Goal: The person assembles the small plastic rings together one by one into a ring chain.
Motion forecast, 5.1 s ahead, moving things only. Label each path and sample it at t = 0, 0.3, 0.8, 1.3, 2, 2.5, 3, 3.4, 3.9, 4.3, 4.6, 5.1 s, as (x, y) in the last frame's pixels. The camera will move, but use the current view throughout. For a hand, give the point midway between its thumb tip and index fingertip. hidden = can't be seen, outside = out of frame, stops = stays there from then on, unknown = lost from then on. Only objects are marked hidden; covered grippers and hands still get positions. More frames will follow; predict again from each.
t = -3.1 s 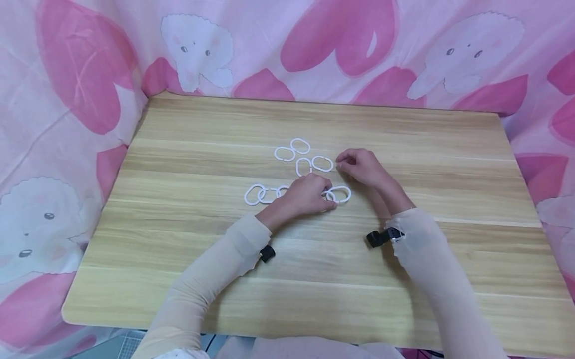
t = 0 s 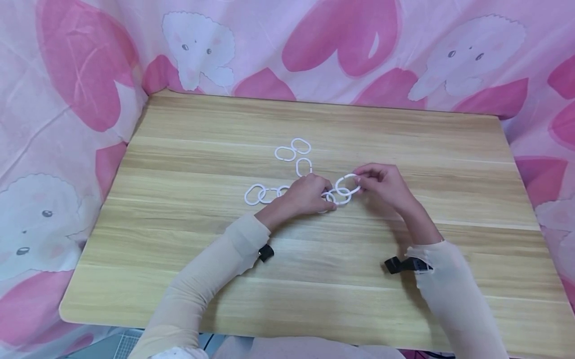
white plastic ring: (348, 184) (351, 200) (348, 209) (347, 210) (346, 208) (351, 196) (357, 193) (356, 195) (355, 196) stops
left hand: (335, 204) (336, 203) (335, 205) (334, 205) (334, 207) (336, 206) (335, 206) (344, 193) (347, 195) (347, 200) stops
right hand: (357, 177) (357, 190) (351, 200) (348, 201) (348, 199) (358, 190) (364, 192) (364, 194) (363, 197) (365, 200) (365, 190) (334, 163)

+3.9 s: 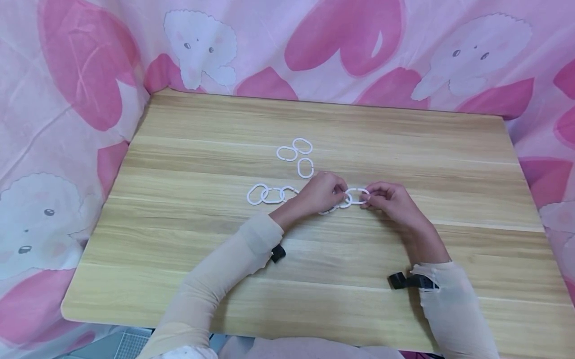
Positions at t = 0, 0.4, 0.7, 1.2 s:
right hand: (365, 197) (367, 200) (368, 191) (336, 163)

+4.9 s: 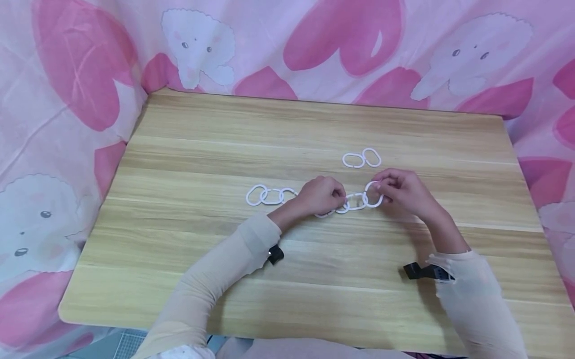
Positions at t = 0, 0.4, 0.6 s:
white plastic ring: (374, 194) (364, 197) (361, 196)
right hand: (376, 184) (364, 186) (361, 186)

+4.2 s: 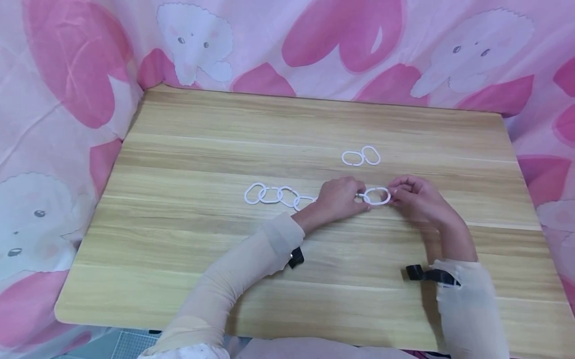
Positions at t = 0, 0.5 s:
right hand: (393, 189) (383, 151)

